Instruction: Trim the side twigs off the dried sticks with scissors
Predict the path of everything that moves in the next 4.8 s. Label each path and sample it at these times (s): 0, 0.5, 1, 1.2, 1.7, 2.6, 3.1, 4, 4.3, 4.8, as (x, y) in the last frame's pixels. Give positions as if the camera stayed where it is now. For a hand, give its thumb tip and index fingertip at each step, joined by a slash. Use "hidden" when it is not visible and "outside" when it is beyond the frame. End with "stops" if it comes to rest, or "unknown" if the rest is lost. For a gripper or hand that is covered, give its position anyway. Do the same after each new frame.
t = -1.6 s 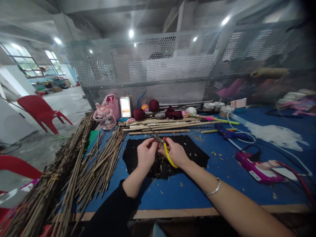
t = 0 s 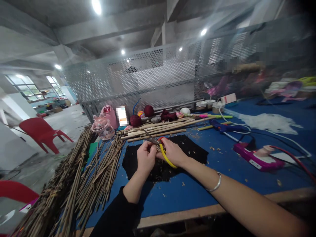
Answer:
scissors with yellow and red handles: (160, 146) (160, 147) (159, 146) (159, 146) (159, 145) (159, 146) (160, 147) (188, 127) (180, 131) (177, 133)
thin dried stick: hidden hidden hidden hidden hidden hidden hidden (147, 162) (144, 156) (145, 151)
left hand: (154, 145)/(157, 146) (153, 145)/(155, 145) (151, 144)/(153, 145) (151, 144)/(154, 145) (151, 143)/(152, 145) (152, 144)/(155, 146) (151, 144)/(153, 145) (148, 152)/(145, 151) (144, 153)/(144, 149) (148, 145)/(149, 144)
right hand: (156, 154)/(160, 146) (155, 154)/(160, 146) (155, 154)/(161, 145) (156, 153)/(162, 146) (155, 151)/(160, 149) (155, 154)/(160, 145) (155, 154)/(161, 148) (183, 124)/(185, 133) (174, 130)/(179, 137) (172, 132)/(177, 139)

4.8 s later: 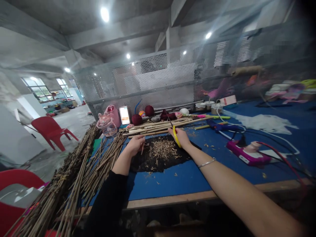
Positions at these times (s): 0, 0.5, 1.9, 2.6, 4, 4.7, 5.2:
scissors with yellow and red handles: (174, 130) (171, 130) (166, 131) (170, 134) (173, 127) (163, 134) (160, 138)
thin dried stick: (143, 145) (152, 143) (160, 151) (165, 146) (166, 142) (159, 151) (156, 148)
left hand: (146, 140)/(148, 139) (151, 136)/(152, 138) (159, 142)/(160, 146) (129, 117)/(127, 120) (162, 147)/(162, 154) (158, 141)/(159, 144) (154, 139)/(154, 139)
right hand: (169, 129)/(174, 136) (167, 132)/(171, 135) (159, 137)/(162, 140) (163, 137)/(165, 144) (165, 130)/(169, 134) (157, 139)/(160, 142) (156, 148)/(160, 144)

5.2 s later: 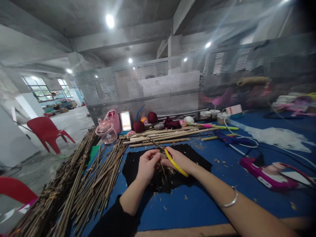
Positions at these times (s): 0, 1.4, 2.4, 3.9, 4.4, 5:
thin dried stick: (162, 165) (161, 161) (157, 156) (157, 156) (155, 155) (158, 156)

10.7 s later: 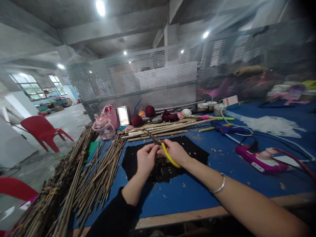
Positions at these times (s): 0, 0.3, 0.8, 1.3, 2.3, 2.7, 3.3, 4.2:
thin dried stick: (157, 146) (156, 146) (155, 146) (154, 145) (151, 142) (153, 143) (155, 146) (154, 146)

